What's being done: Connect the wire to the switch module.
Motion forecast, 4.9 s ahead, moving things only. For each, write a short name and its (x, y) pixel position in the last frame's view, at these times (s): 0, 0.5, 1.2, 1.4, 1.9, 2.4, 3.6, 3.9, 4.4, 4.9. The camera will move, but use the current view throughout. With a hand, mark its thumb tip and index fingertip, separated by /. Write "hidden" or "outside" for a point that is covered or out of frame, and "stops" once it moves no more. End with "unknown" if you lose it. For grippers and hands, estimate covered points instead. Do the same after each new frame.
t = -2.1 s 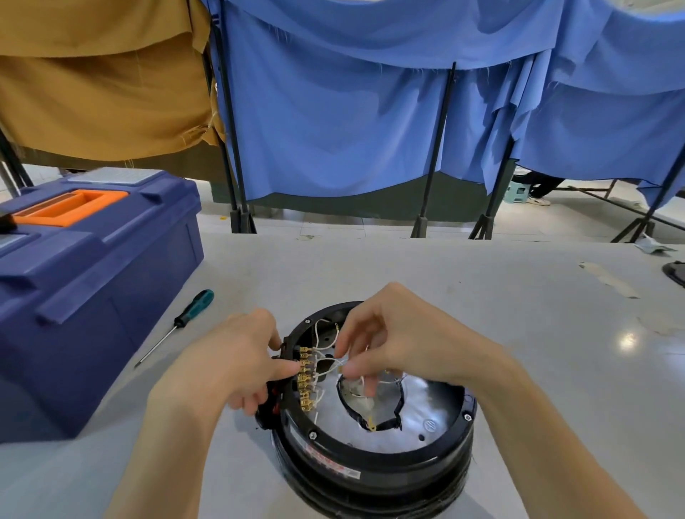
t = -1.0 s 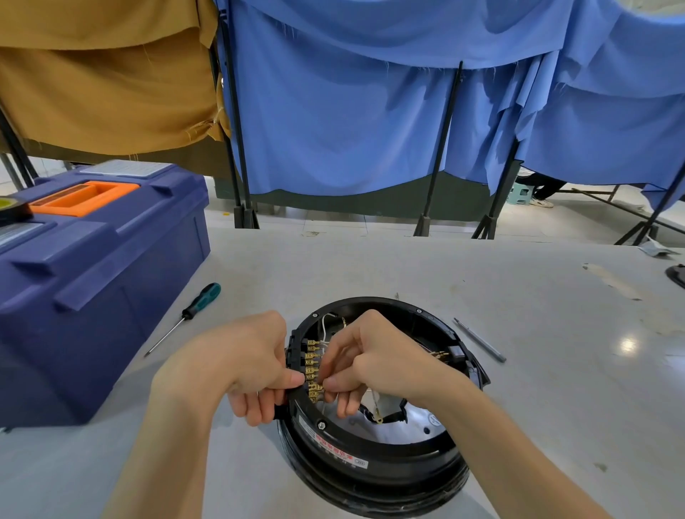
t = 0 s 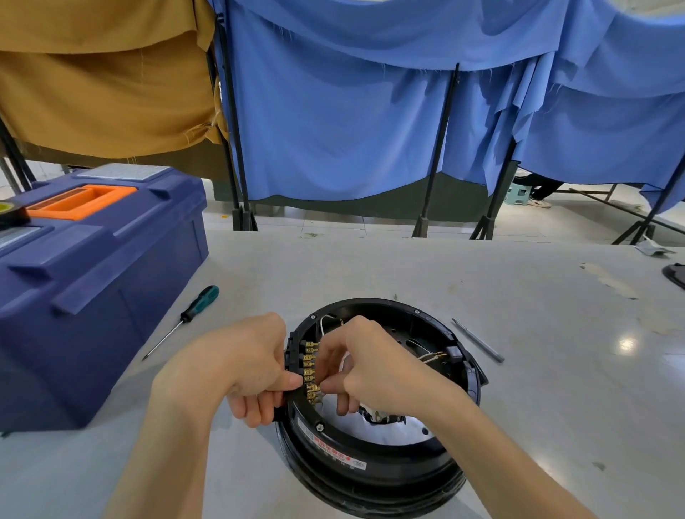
round black cooker base: (377, 412) (377, 411) (377, 410) (376, 406) (365, 400) (347, 402) stops
white wire with brass terminals: (318, 388) (319, 387) (317, 387) (325, 370) stops
short white wire with brass terminal: hidden hidden hidden hidden hidden hidden (353, 298) (339, 299) (351, 304) (340, 304)
left hand: (298, 377)/(271, 406) (298, 376)/(273, 403) (296, 381)/(272, 404) (312, 345)/(281, 353) (306, 321)/(317, 299) (289, 316)/(303, 299) (355, 299)/(361, 295) (313, 293)/(325, 288) (362, 315)/(362, 302) (337, 305)/(342, 311)
right hand: (328, 381)/(321, 383) (336, 377)/(320, 380) (320, 382)/(312, 377) (380, 303)/(375, 303) (422, 327)/(401, 313) (402, 313)/(390, 304) (353, 302)/(358, 302) (367, 299)/(355, 294) (361, 298)/(357, 297) (364, 306)/(360, 300)

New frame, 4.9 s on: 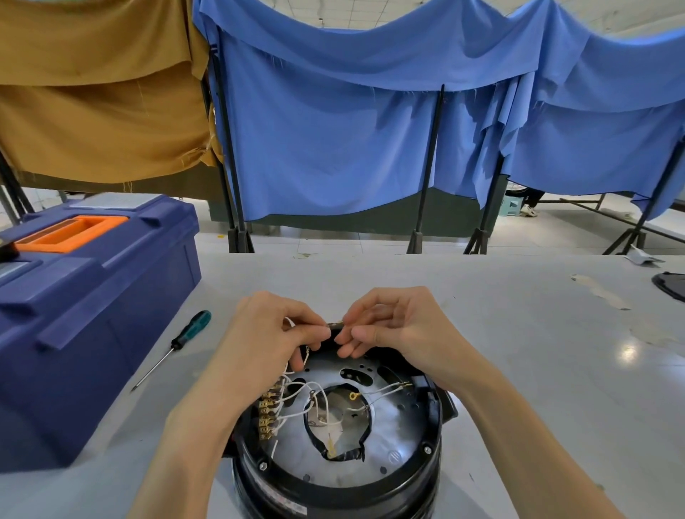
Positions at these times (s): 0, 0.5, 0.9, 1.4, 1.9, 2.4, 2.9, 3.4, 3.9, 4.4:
short white wire with brass terminal: (327, 329) (334, 342) (375, 394) (381, 391) (390, 394) (390, 383) stops
left hand: (326, 330)/(330, 336) (338, 338)/(347, 342) (376, 389)/(381, 398) (380, 383)/(385, 391) (395, 382)/(395, 380) (395, 371)/(388, 367) (389, 376)/(386, 377) stops
right hand: (352, 330)/(348, 324) (363, 324)/(361, 326) (384, 337)/(356, 326) stops

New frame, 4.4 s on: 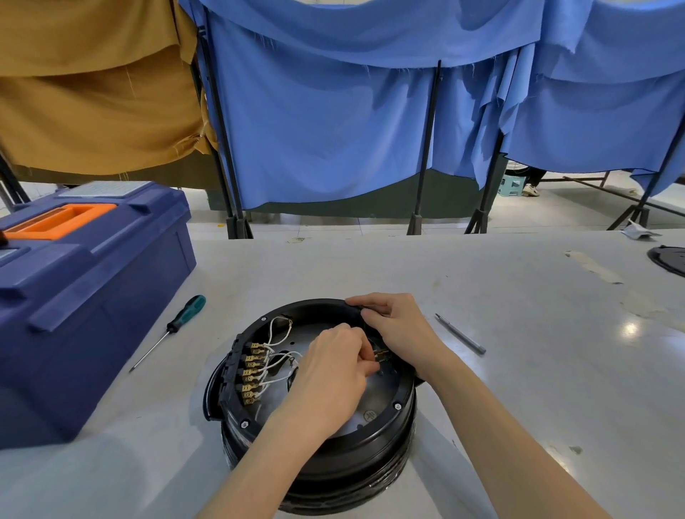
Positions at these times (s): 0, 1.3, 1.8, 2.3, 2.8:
round black cooker base: (318, 405) (316, 403) (315, 404) (315, 401) (325, 390)
short white wire with brass terminal: (380, 360) hidden hidden hidden (359, 357)
left hand: (379, 350)/(374, 350) (349, 364)/(355, 376) (362, 355)/(361, 372) (373, 373)/(360, 371) (252, 332)/(247, 312)
right hand: (367, 311)/(347, 300) (368, 313)/(347, 300) (367, 313)/(346, 300) (367, 311)/(347, 300) (376, 299)/(371, 297)

